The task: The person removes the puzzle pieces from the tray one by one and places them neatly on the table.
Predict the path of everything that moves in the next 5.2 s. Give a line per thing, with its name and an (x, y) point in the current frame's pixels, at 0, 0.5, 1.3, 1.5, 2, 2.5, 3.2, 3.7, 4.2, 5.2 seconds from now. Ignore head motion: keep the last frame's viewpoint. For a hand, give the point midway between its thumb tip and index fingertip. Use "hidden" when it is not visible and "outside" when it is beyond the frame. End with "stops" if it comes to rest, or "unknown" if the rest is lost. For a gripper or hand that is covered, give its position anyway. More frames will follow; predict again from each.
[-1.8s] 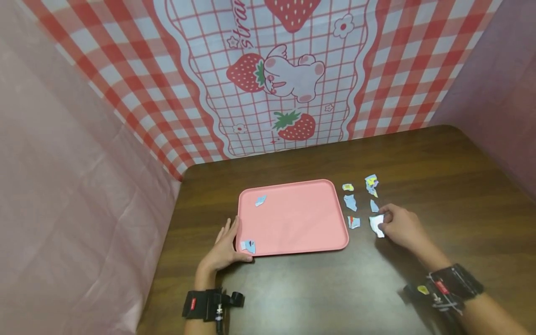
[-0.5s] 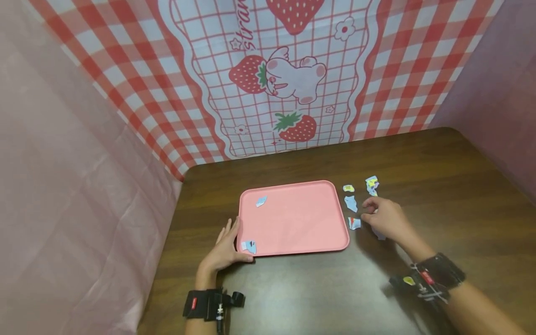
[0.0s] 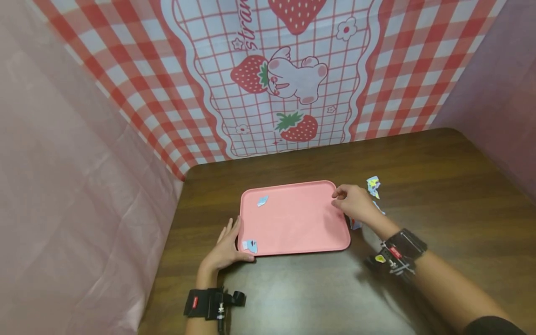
small light blue puzzle piece: (262, 201) (262, 201) (262, 201) (262, 201) (262, 199) (261, 199) (265, 197) (274, 194) (288, 193) (363, 185)
right hand: (337, 199) (305, 199) (276, 200) (271, 201) (270, 199) (268, 197) (271, 195) (281, 191) (295, 190) (368, 181)

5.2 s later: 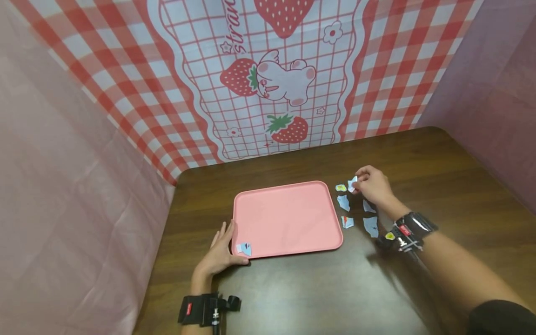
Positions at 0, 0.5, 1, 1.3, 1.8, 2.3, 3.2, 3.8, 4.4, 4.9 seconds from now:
small light blue puzzle piece: (353, 184) (377, 182) stops
right hand: (358, 180) (383, 177) (385, 180) (385, 182) (384, 178) (348, 178) (274, 226) (253, 244) stops

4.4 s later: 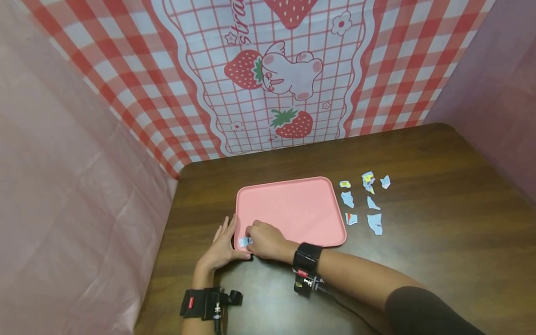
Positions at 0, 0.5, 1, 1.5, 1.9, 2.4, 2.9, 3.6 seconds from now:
blue puzzle piece with white corner and dark mark: (245, 242) (246, 241) (259, 232) (280, 222) (305, 208) (346, 199) (382, 194) (395, 200)
right hand: (254, 242) (256, 239) (265, 228) (283, 219) (309, 205) (350, 196) (384, 192) (398, 196)

